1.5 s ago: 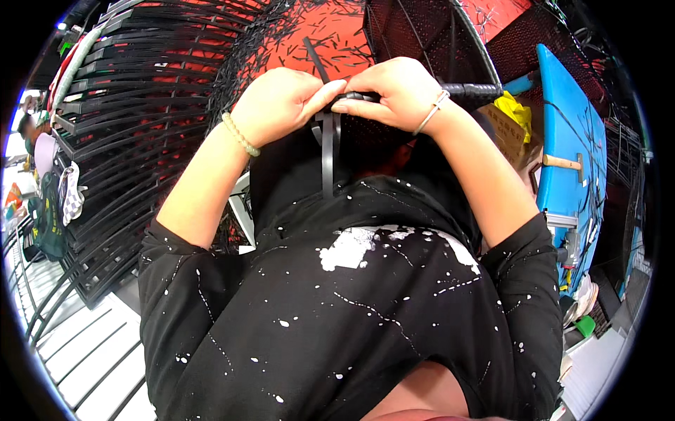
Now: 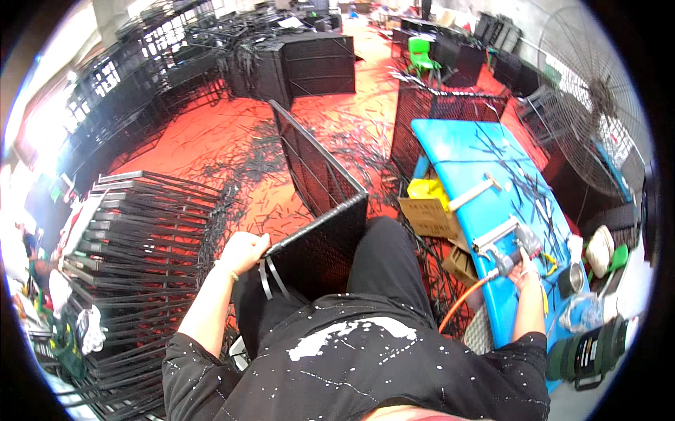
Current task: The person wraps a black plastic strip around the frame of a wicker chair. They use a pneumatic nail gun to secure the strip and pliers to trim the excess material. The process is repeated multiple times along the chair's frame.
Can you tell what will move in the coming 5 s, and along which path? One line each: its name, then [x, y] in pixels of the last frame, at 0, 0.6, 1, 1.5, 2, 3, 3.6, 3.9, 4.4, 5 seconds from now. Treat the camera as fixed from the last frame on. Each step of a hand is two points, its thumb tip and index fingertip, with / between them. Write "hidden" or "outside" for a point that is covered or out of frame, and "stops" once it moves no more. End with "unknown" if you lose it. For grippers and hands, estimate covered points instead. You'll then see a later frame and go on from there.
black wicker chair frame: [322, 226] [323, 216] [322, 206] [313, 205] [312, 213] [319, 211] [319, 224] [318, 224] [320, 225] [310, 223]
gray pneumatic nail gun: [512, 247] [511, 244] [480, 213] [306, 283] [302, 288] [303, 286] [477, 224] [502, 249] [499, 242] [499, 242]
yellow-handled pliers: [544, 298] [544, 298] [544, 298] [544, 298] [544, 298] [544, 298] [544, 298] [544, 298] [537, 276] [537, 223]
left hand: [269, 238]/[257, 253] [269, 234]/[258, 250] [274, 220]/[263, 232] [271, 230]/[261, 245] [268, 232]/[258, 249] [267, 230]/[254, 245] [262, 237]/[250, 254] [258, 250]/[256, 252] [264, 255]/[261, 255] [284, 257]/[277, 253]
right hand: [521, 246]/[512, 259] [517, 233]/[513, 239] [475, 219]/[477, 212] [343, 288]/[318, 260] [342, 296]/[314, 268] [339, 295]/[316, 269] [478, 231]/[476, 226] [512, 242]/[502, 244] [536, 268]/[552, 276] [534, 227]/[544, 224]

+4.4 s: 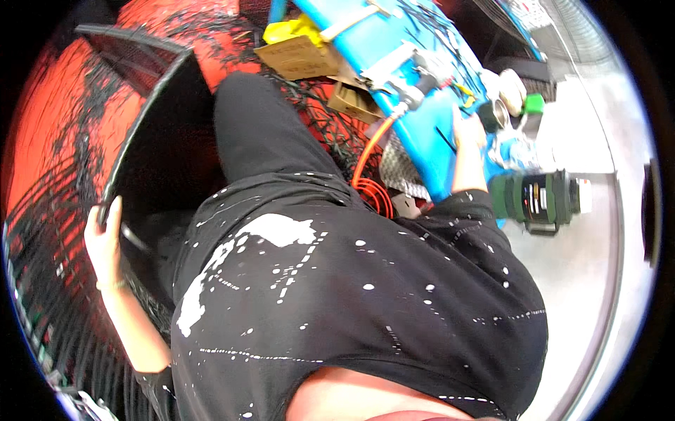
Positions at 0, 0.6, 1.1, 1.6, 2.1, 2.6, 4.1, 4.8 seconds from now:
black wicker chair frame: [163, 121] [141, 130] [117, 128] [114, 133] [130, 139] [145, 154] [162, 179] [165, 175]
yellow-handled pliers: [462, 118] [467, 58] [121, 167] [112, 181] [255, 20] [476, 86] [403, 97] [403, 97]
black plastic strip: [132, 228] [132, 228] [132, 228] [132, 228] [132, 228] [132, 228] [95, 207] [96, 205]
left hand: [117, 201]/[116, 202] [134, 190]/[127, 188] [133, 191]/[127, 184] [135, 191]/[128, 186] [125, 194]/[116, 177] [118, 199]/[107, 178] [122, 204]/[130, 196] [122, 201]/[130, 193]
right hand: [457, 108]/[475, 119] [453, 65]/[465, 63] [164, 145]/[134, 114] [150, 148]/[132, 122] [280, 34]/outside [459, 81]/[482, 92] [150, 179]/[145, 167] [151, 173]/[144, 170]

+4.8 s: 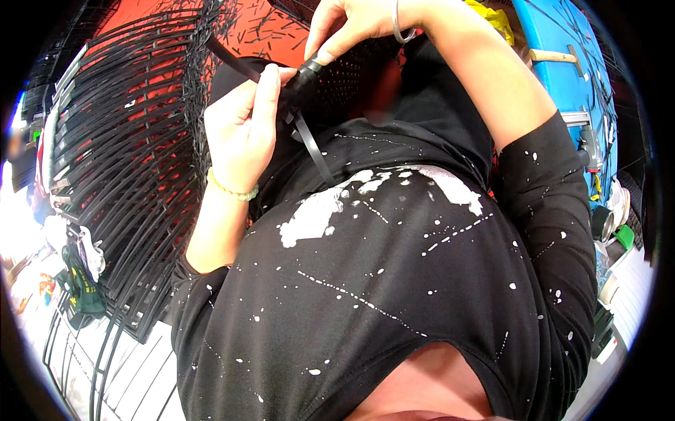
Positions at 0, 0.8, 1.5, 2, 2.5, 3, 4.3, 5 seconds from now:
black wicker chair frame: [343, 76] [359, 76] [361, 79] [341, 96] [326, 112] [302, 103] [257, 41] [266, 45]
black plastic strip: [237, 61] [222, 67] [222, 68] [219, 83] [258, 19] [267, 93] [249, 73] [289, 70]
left hand: [277, 74]/[289, 71] [265, 77]/[281, 75] [274, 75]/[289, 72] [254, 78]/[281, 64] [238, 23]/[247, 64] [227, 6]/[216, 41] [247, 76]/[212, 45] [259, 65]/[268, 56]
right hand: [329, 64]/[315, 56] [321, 72]/[312, 61] [325, 50]/[315, 40] [297, 68]/[305, 66] [305, 114]/[302, 80] [293, 116]/[300, 87] [296, 107]/[270, 96] [327, 134]/[291, 131]

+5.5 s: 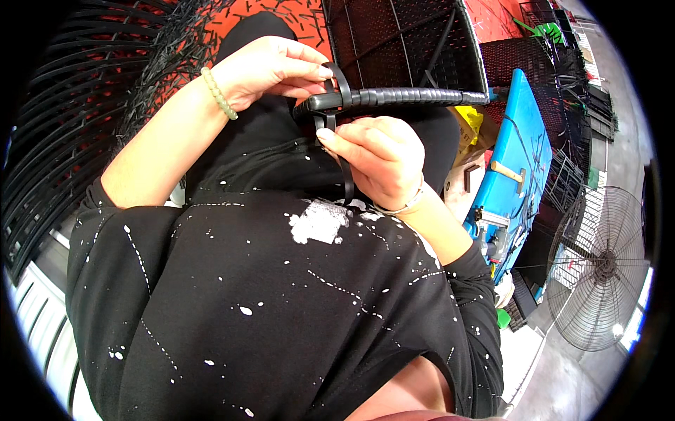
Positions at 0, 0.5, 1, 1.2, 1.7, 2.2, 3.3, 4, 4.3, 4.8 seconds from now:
black wicker chair frame: [406, 68] [406, 68] [406, 68] [406, 68] [412, 62] [442, 64] [479, 107] [475, 120] [480, 121] [388, 79]
black plastic strip: [340, 82] [351, 80] [352, 80] [352, 80] [358, 107] [354, 128] [308, 112] [326, 55] [322, 35] hidden
black plastic strip: [345, 168] [335, 143] [322, 113] stops
left hand: [324, 73]/[327, 73] [328, 82]/[337, 84] [331, 80]/[345, 76] [332, 81]/[346, 78] [338, 83]/[348, 82] [317, 139]/[343, 120] [324, 128]/[322, 129] [333, 63]/[323, 64] [331, 39]/[329, 50] [300, 16]/[297, 25]
right hand: [344, 151]/[329, 137] [354, 166]/[352, 124] [353, 123]/[356, 105] [352, 129]/[350, 105] [384, 117]/[389, 105] [371, 134]/[373, 114] [345, 116]/[343, 92] [342, 109]/[351, 75] [349, 106]/[368, 59] [490, 201]/[493, 195]

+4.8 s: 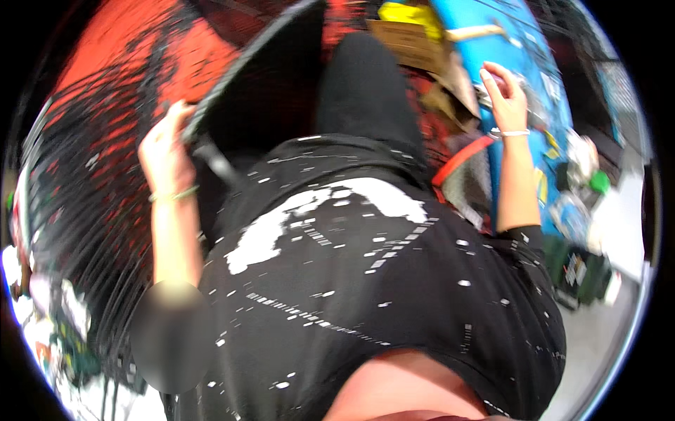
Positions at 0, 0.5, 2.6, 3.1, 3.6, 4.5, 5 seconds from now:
black wicker chair frame: [264, 79] [263, 66] [222, 59] [225, 58] [230, 62] [280, 58] [265, 67]
gray pneumatic nail gun: [524, 105] [510, 101] [219, 198] [225, 196] [288, 101] [537, 118] [504, 113]
left hand: [178, 106]/[188, 108] [170, 109]/[181, 109] [181, 99]/[197, 104] [183, 101]/[199, 106] [181, 103]/[197, 106] [192, 131]/[187, 108] [210, 129]/[201, 112]
right hand: [483, 78]/[483, 71] [536, 120]/[518, 122] [314, 168]/[273, 131] [321, 161]/[274, 135] [373, 105]/[366, 70] [531, 114]/[517, 123] [533, 169]/[538, 191]

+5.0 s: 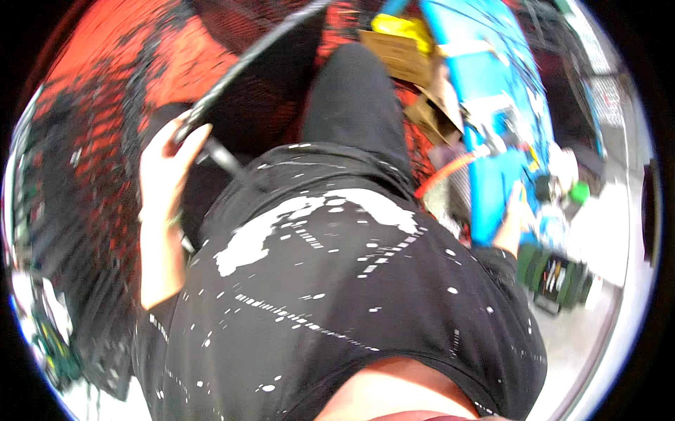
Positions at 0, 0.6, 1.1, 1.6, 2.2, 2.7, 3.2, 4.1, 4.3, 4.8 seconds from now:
black wicker chair frame: [264, 74] [244, 71] [227, 54] [224, 53] [233, 53] [252, 79] [250, 98] [226, 136] [221, 137] [283, 58]
yellow-handled pliers: [522, 195] [425, 61] [220, 94] [217, 94] [219, 94] [472, 55] [511, 175] hidden hidden hidden
black plastic strip: [225, 160] [225, 160] [225, 160] [225, 160] [225, 160] [225, 160] [174, 88] [176, 58] [149, 56] [187, 142]
left hand: [206, 131]/[197, 114] [213, 135]/[209, 122] [215, 137]/[211, 126] [214, 138]/[210, 127] [214, 137]/[209, 121] [206, 162]/[206, 119] [174, 87]/[195, 91] [158, 67]/[158, 107] [142, 62]/[130, 110] [167, 99]/[160, 114]
right hand: [515, 180]/[519, 201] [428, 72]/[447, 42] [266, 92]/[249, 48] [258, 87]/[236, 49] [267, 77]/[252, 56] [475, 71]/[500, 47] [516, 168]/[535, 169] [194, 97]/[221, 103] [189, 96]/[222, 102] [209, 133]/[193, 120]

